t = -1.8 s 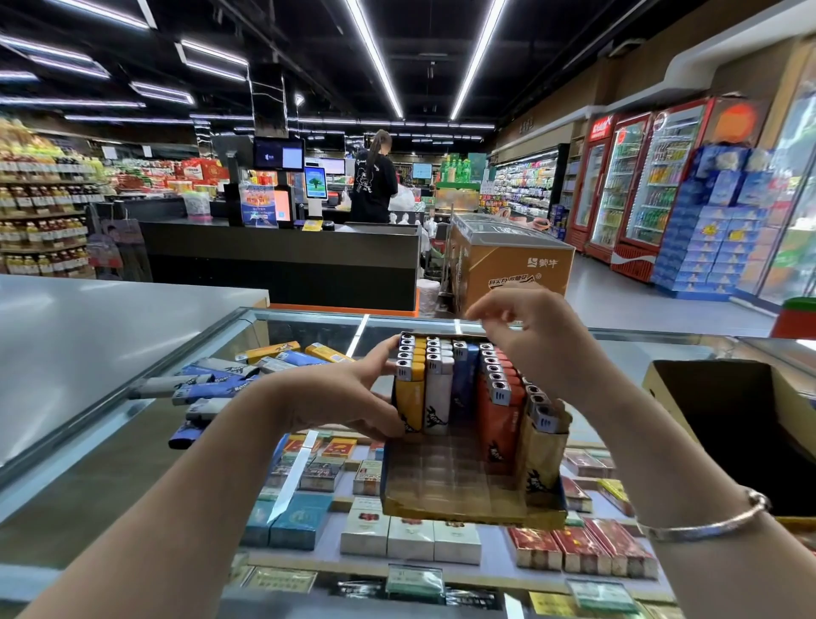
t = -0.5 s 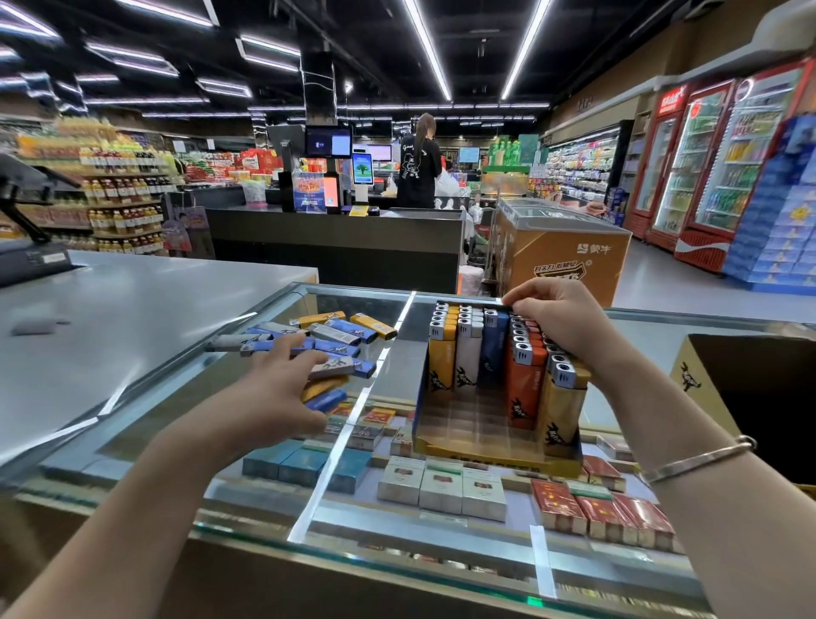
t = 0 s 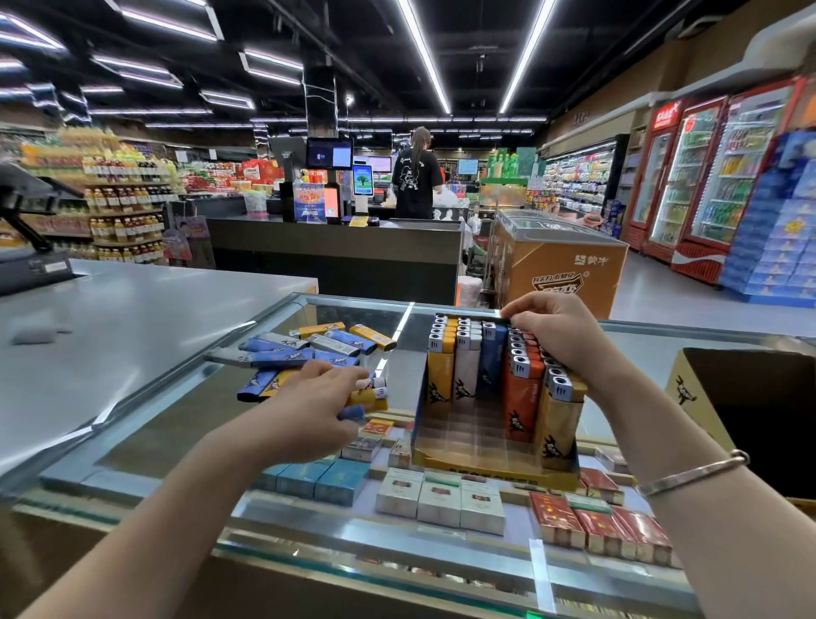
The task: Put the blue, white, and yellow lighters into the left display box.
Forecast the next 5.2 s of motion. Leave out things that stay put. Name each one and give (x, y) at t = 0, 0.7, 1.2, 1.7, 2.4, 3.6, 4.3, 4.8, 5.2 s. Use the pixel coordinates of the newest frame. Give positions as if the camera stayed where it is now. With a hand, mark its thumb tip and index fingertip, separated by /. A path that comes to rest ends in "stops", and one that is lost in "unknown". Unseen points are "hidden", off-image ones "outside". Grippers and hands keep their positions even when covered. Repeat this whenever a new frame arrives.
white lighter: (366, 383) (389, 322) (444, 275) (439, 275) (465, 343) (459, 357) stops
blue lighter: (351, 413) (371, 335) (426, 309) (424, 314) (394, 356) (407, 330) (484, 254) (498, 286) (487, 340)
yellow lighter: (366, 400) (373, 310) (396, 255) (391, 269) (420, 322) (401, 273) (385, 271) (420, 307) (423, 310)
left hand: (355, 418)/(376, 363) (393, 352)/(389, 334) (442, 269)/(439, 272) (437, 275)/(437, 279) (456, 376)/(450, 345) (434, 284)/(429, 296) (421, 255)/(413, 290) (461, 322)/(449, 311) (460, 322)/(452, 318)
right hand: (513, 317)/(499, 320) (513, 316)/(499, 319) (514, 304)/(506, 308) (448, 319)/(453, 287) (471, 320)/(455, 301) (434, 324)/(438, 317) (479, 289)/(469, 276) (495, 302)/(501, 253) (488, 327)/(473, 319)

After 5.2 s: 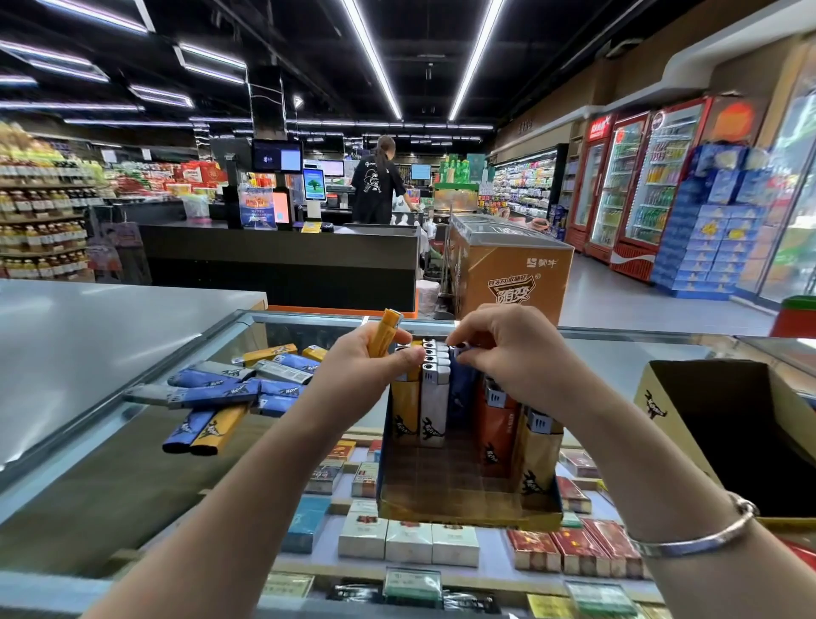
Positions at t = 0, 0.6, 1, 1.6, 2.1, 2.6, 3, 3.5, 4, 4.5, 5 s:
yellow lighter: (384, 334) (380, 317) (383, 318) (425, 327) (415, 381) (404, 405) (404, 407) (404, 411) stops
left hand: (425, 346)/(416, 342) (384, 318)/(390, 318) (392, 299)/(408, 298) (446, 368)/(435, 288) (406, 433)/(405, 339) (401, 444)/(410, 344) (402, 441)/(409, 343) (399, 442)/(405, 341) (403, 411)/(420, 343) (265, 374)/(238, 362) (265, 403)/(259, 374)
right hand: (456, 350)/(439, 342) (483, 339)/(436, 335) (455, 320)/(436, 308) (453, 313)/(443, 304) (428, 352)/(404, 335) (402, 373)/(386, 364) (411, 375)/(387, 366) (415, 372)/(381, 364) (463, 341)/(454, 349) stops

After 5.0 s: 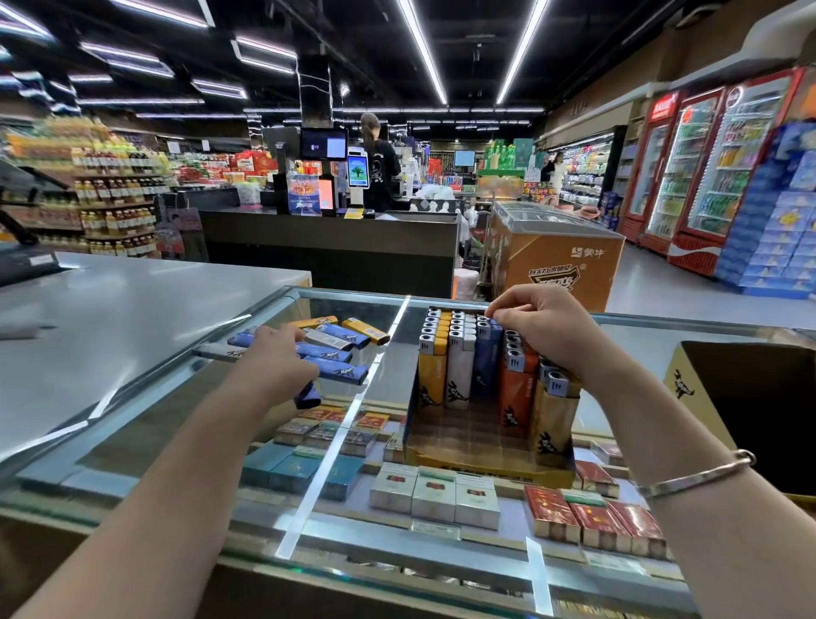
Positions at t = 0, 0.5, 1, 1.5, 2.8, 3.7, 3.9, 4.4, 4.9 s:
yellow lighter: hidden (302, 364) hidden hidden (407, 283) (424, 299) (424, 300) (424, 301) (439, 277)
blue lighter: hidden hidden hidden hidden (439, 275) (507, 287) (492, 323) (484, 358) (482, 353)
blue lighter: hidden hidden hidden hidden (390, 261) hidden hidden hidden (422, 268)
blue lighter: hidden hidden hidden hidden (378, 266) (405, 294) (405, 295) (405, 295) (403, 276)
left hand: (308, 363)/(304, 338) (302, 380)/(271, 352) (308, 358)/(307, 330) (371, 376)/(381, 347) (429, 266)/(427, 268) (432, 306)/(420, 294) (432, 306)/(420, 295) (433, 307)/(421, 296) (449, 287)/(448, 276)
right hand: (492, 309)/(482, 318) (491, 309)/(483, 320) (491, 308)/(483, 318) (490, 309)/(482, 318) (437, 307)/(421, 284) (508, 279)/(499, 247) (489, 303)/(469, 288) (483, 326)/(468, 331) (477, 286)/(474, 279)

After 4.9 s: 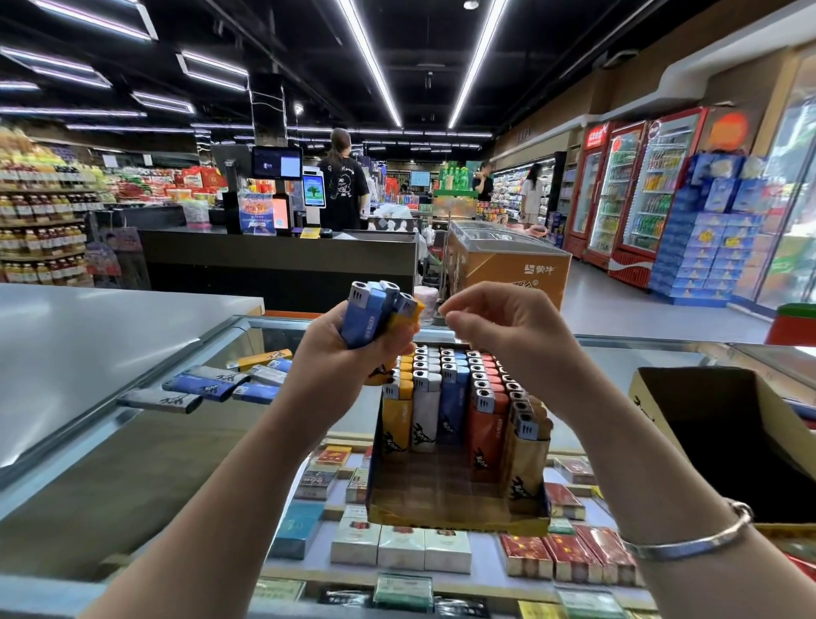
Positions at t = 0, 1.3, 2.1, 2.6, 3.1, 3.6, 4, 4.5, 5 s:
yellow lighter: (400, 322) (394, 422) (391, 436) stops
blue lighter: (381, 306) (373, 334) (386, 316) (412, 330) (437, 314) (460, 356) (453, 404) (451, 415) (452, 417)
blue lighter: (361, 315) (357, 332) (361, 314) (383, 333) (364, 319) (389, 346) (392, 350) (394, 351) (403, 360)
left hand: (411, 328)/(409, 313) (392, 357)/(393, 343) (412, 333)/(390, 320) (433, 368)/(433, 342) (409, 332)/(415, 308) (422, 373)/(432, 350) (424, 376)/(429, 366) (423, 379)/(431, 366) (446, 383)/(447, 368)
right hand: (441, 324)/(437, 317) (385, 400)/(378, 387) (427, 314)/(418, 289) (414, 334)/(416, 312) (451, 306)/(450, 301) (438, 331)/(455, 316) (440, 374)/(432, 364) (432, 377)/(440, 380) (405, 355)/(398, 328)

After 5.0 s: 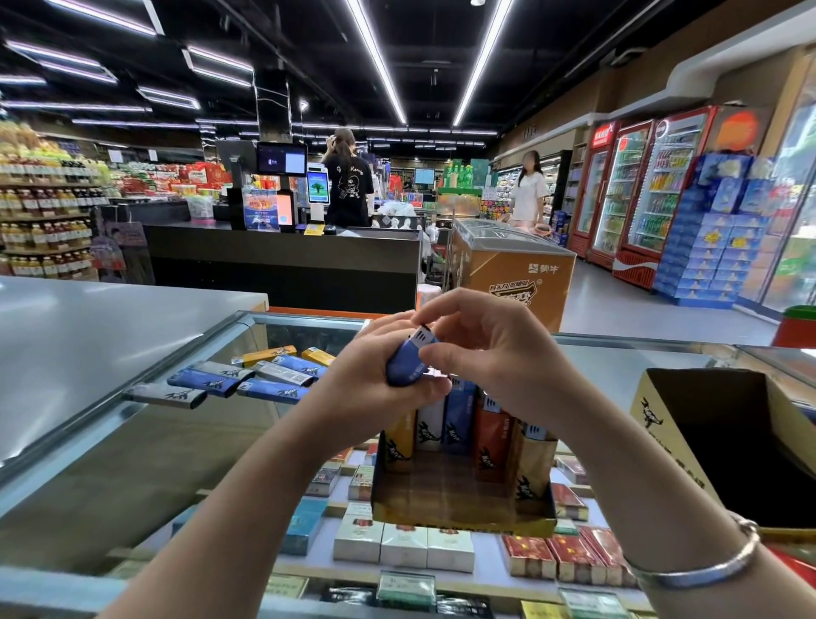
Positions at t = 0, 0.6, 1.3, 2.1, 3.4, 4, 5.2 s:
blue lighter: (409, 357) (460, 383) (459, 421) stops
bunch of blue and white lighters: (199, 382) (199, 382) (199, 382) (199, 382) hidden hidden (251, 398)
left hand: (454, 382)/(454, 366) (440, 426)/(458, 358) (439, 425)/(462, 360) (265, 361)/(223, 350) (256, 360)/(242, 353) (243, 381)/(210, 353) (276, 392)/(272, 383)
right hand: (413, 353)/(406, 325) (446, 356)/(433, 343) (435, 384)/(440, 386) (468, 330)/(470, 350) stops

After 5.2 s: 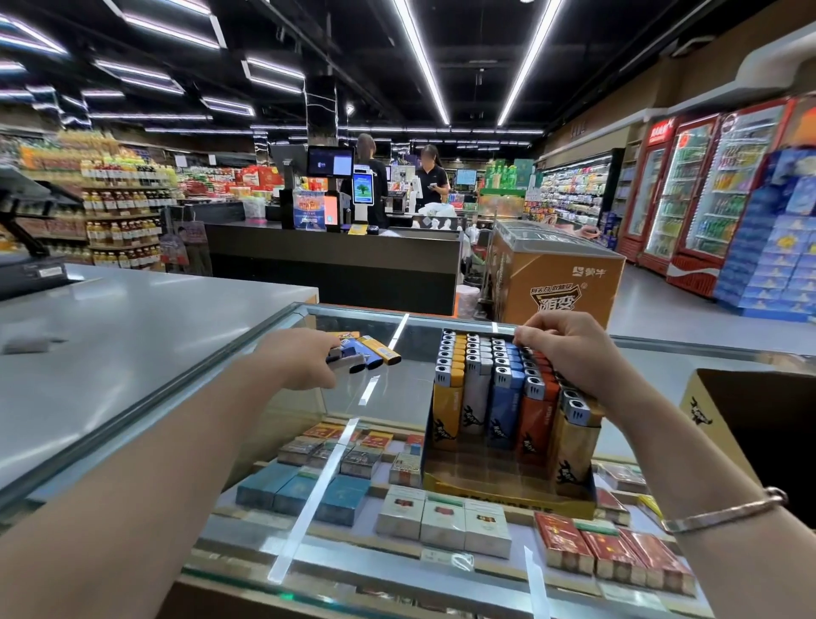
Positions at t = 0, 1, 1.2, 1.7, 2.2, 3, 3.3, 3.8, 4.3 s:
white lighter: hidden hidden (361, 348) (432, 285) (471, 277) (487, 324) (487, 347) (478, 392) (475, 400)
bunch of blue and white lighters: (338, 359) (359, 356) (351, 367) (412, 287) (449, 282) (417, 316) (429, 327) (427, 319) (427, 316)
left hand: (331, 374)/(328, 366) (343, 376)/(345, 367) (362, 374)/(367, 349) (429, 282)/(424, 261) (466, 278)/(461, 256) (435, 322)/(429, 309) (440, 336)/(438, 320) (445, 321)/(437, 314) (446, 314)/(439, 309)
right hand: (511, 328)/(514, 344) (510, 327)/(512, 344) (511, 326)/(513, 344) (511, 328)/(513, 340) (482, 341)/(465, 304) (488, 316)/(485, 302) (487, 325)/(479, 302) (472, 373)/(458, 352) (465, 369)/(448, 358)

